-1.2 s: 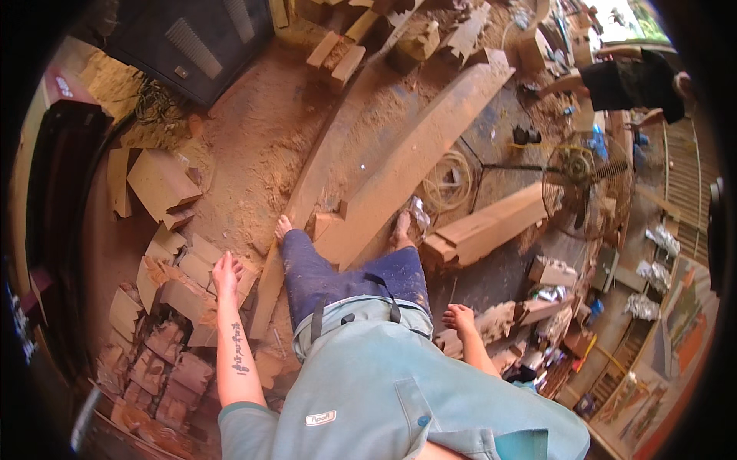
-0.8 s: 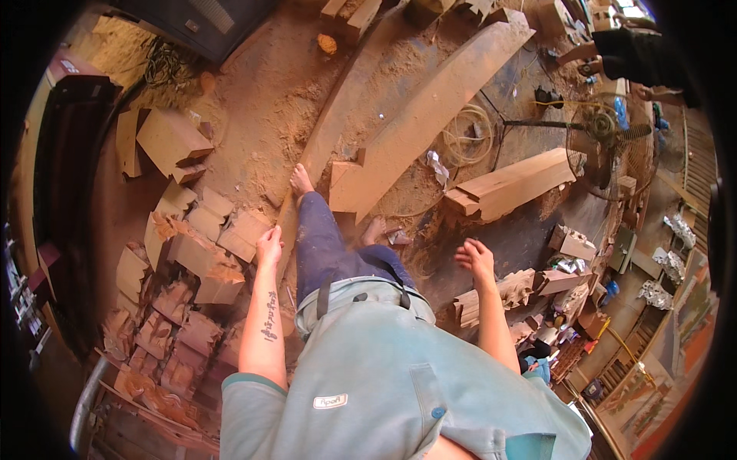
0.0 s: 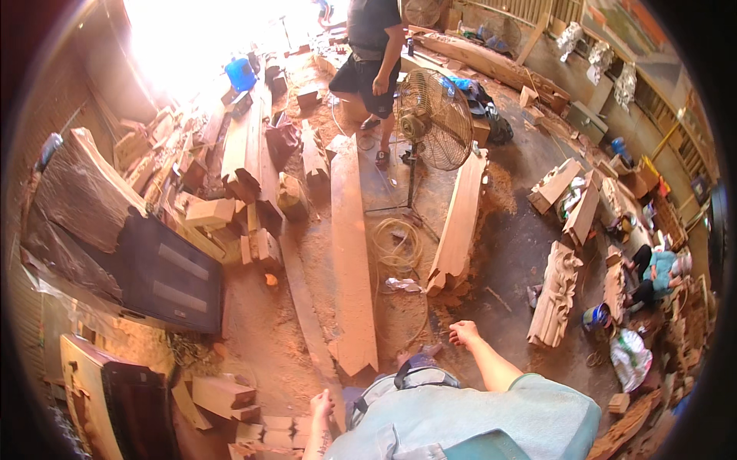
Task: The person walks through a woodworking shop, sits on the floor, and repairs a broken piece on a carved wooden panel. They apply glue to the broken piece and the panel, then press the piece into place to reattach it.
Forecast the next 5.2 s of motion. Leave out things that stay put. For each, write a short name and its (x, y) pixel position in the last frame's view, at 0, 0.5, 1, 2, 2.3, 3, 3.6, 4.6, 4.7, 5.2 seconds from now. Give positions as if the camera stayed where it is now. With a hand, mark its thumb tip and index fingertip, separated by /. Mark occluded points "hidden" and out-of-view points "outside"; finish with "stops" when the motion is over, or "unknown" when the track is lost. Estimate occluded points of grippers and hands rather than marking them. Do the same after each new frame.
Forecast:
left hand: (327, 389)/(330, 395) (318, 401)/(322, 405) (332, 409)/(337, 413) (330, 409)/(334, 413) (337, 418)/(336, 425) (343, 402)/(348, 408) (349, 366)/(349, 369) (309, 369)/(312, 377) (295, 372)/(299, 380) (453, 132)/(444, 118)
right hand: (450, 328)/(451, 330) (433, 361)/(436, 364) (418, 345)/(421, 348) (409, 316)/(410, 316) (462, 343)/(461, 347) (463, 352)/(466, 358) (457, 357)/(458, 365) (427, 360)/(427, 367) (424, 361)/(424, 368) (464, 349)/(462, 356)

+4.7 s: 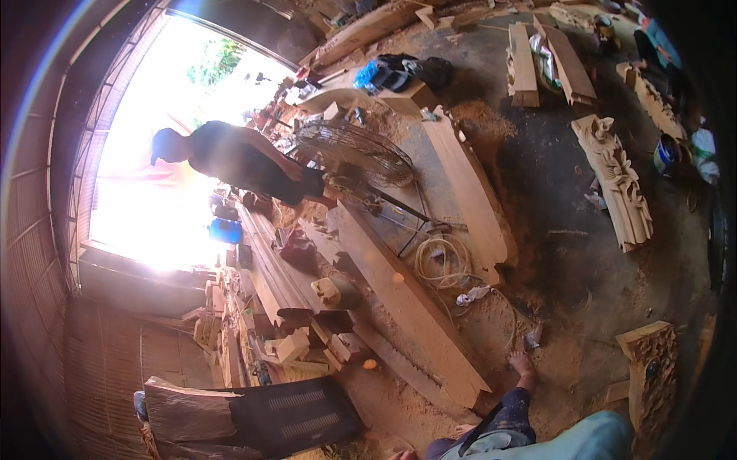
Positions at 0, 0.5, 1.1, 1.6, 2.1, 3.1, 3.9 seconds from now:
left hand: (401, 449)/(409, 452) (314, 235)/(303, 224) outside outside (445, 449)/(452, 445) (465, 446)/(473, 445) (452, 446)/(459, 446)
right hand: (504, 383)/(510, 387) (536, 350)/(541, 355) (541, 291)/(548, 297) (432, 429)/(437, 423) (488, 363)/(496, 359) (442, 364)/(448, 360) (483, 351)/(491, 350)

